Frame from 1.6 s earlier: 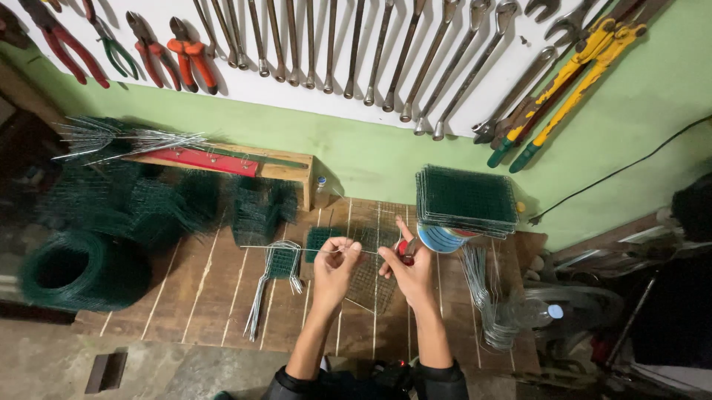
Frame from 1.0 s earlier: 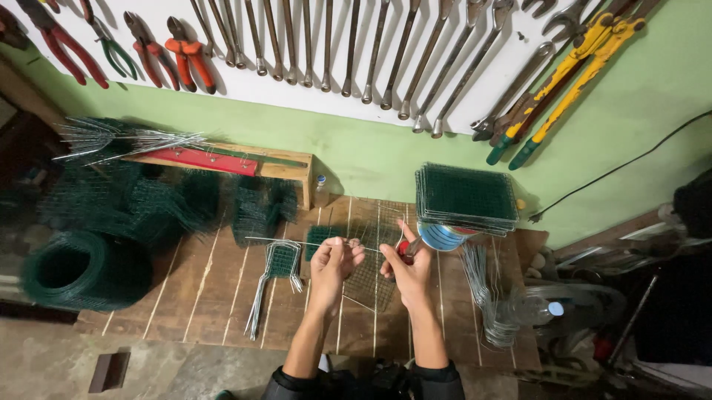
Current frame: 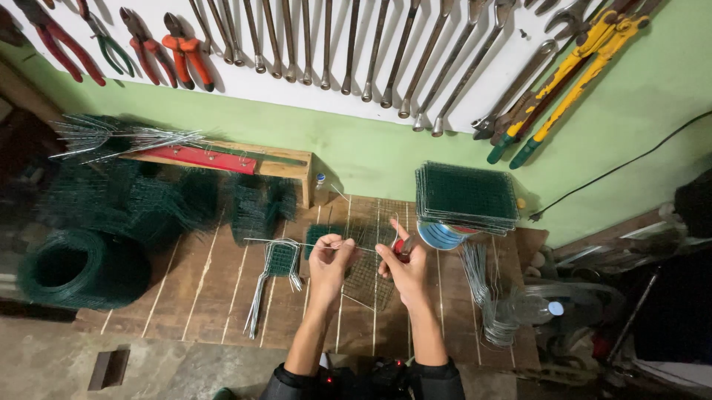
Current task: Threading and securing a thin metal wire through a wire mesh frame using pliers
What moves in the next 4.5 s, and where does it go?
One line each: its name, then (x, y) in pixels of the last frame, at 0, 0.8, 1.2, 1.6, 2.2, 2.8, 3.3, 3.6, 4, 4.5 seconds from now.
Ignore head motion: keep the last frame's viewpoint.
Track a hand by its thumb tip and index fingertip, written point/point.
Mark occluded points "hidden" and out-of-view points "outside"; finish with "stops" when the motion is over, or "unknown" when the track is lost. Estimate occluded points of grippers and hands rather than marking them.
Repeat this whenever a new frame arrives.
red-handled pliers: (402, 248) (402, 247) (400, 250) (403, 254) (398, 258) (400, 250) (404, 259) (399, 259) (398, 260) (388, 266)
left hand: (349, 243)/(340, 237) (360, 246)/(345, 239) (358, 245)/(341, 247) (359, 245)/(339, 245) (356, 244)/(337, 246) (355, 242)/(336, 241) (360, 247)/(337, 249) (360, 248)/(337, 249) (364, 248)/(340, 251) (355, 245)/(332, 249)
right hand: (378, 247)/(392, 222) (378, 246)/(392, 219) (383, 248)/(396, 219) (380, 253)/(389, 225) (379, 253)/(380, 241) (385, 252)/(378, 243) (381, 250)/(381, 249) (381, 249)/(378, 250) (383, 248)/(382, 244) (375, 249)/(373, 252)

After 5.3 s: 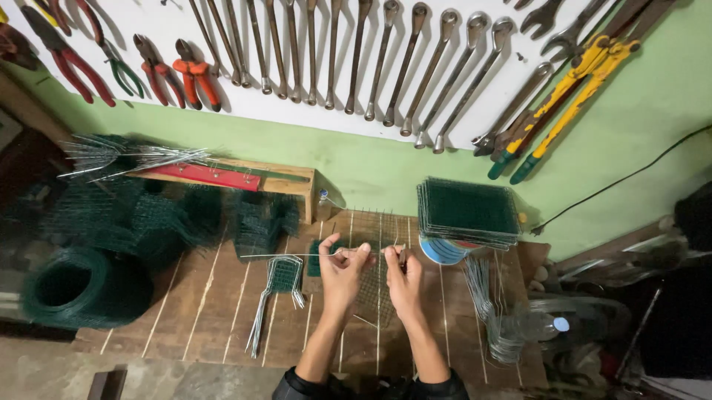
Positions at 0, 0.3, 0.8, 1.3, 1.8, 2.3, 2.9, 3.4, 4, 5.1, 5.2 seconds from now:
red-handled pliers: (402, 267) (400, 264) (398, 267) (403, 267) (391, 276) (391, 277) (392, 278) (391, 277) (395, 271) (401, 275) (404, 274)
left hand: (364, 248)/(342, 236) (362, 246)/(345, 232) (363, 243)/(341, 229) (368, 248)/(347, 234) (367, 246)/(342, 235) (367, 248)/(343, 239) (364, 249)/(340, 242) (364, 249)/(340, 242) (364, 247)/(341, 236) (371, 252)/(355, 239) (373, 253)/(357, 239)
right hand: (389, 250)/(383, 256) (387, 249)/(386, 260) (392, 252)/(384, 252) (390, 252)/(386, 253) (394, 260)/(389, 250) (389, 256)/(380, 258) (385, 257)/(378, 263) (384, 256)/(375, 259) (386, 255)/(386, 257) (394, 263)/(397, 263) (394, 264)/(401, 258)

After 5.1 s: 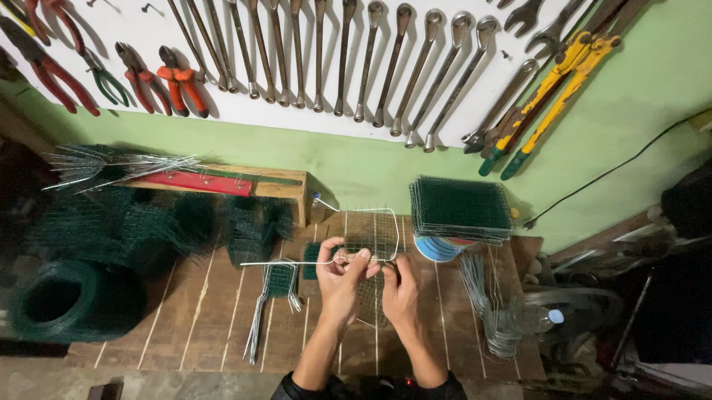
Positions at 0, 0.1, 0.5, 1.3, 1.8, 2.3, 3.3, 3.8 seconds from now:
bent wire frame with green mesh: (368, 236) (370, 237) (377, 245) (378, 249) (378, 249) (369, 235) stops
red-handled pliers: (394, 274) (397, 274) (413, 265) (414, 265) (414, 264) (390, 294) stops
right hand: (387, 263)/(390, 263) (386, 264)/(393, 258) (389, 271)/(401, 257) (386, 274)/(401, 259) (389, 275)/(403, 260) (397, 266)/(383, 286) stops

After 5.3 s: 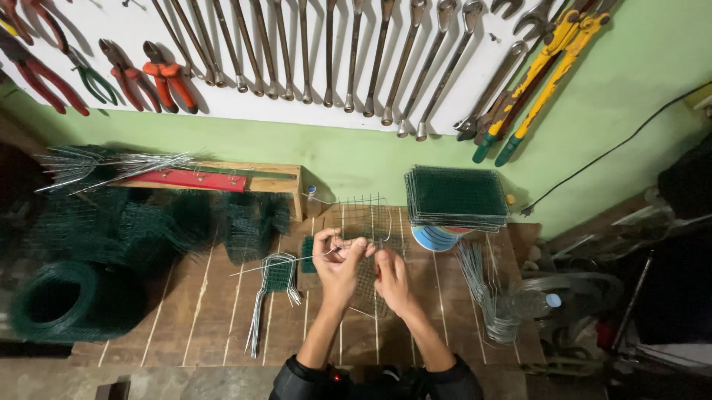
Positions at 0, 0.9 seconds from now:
bent wire frame with green mesh: (363, 223) (381, 223)
red-handled pliers: (384, 274) (414, 250)
left hand: (361, 243)/(340, 231) (361, 240)/(360, 236)
right hand: (383, 251)/(372, 261) (405, 237)/(404, 245)

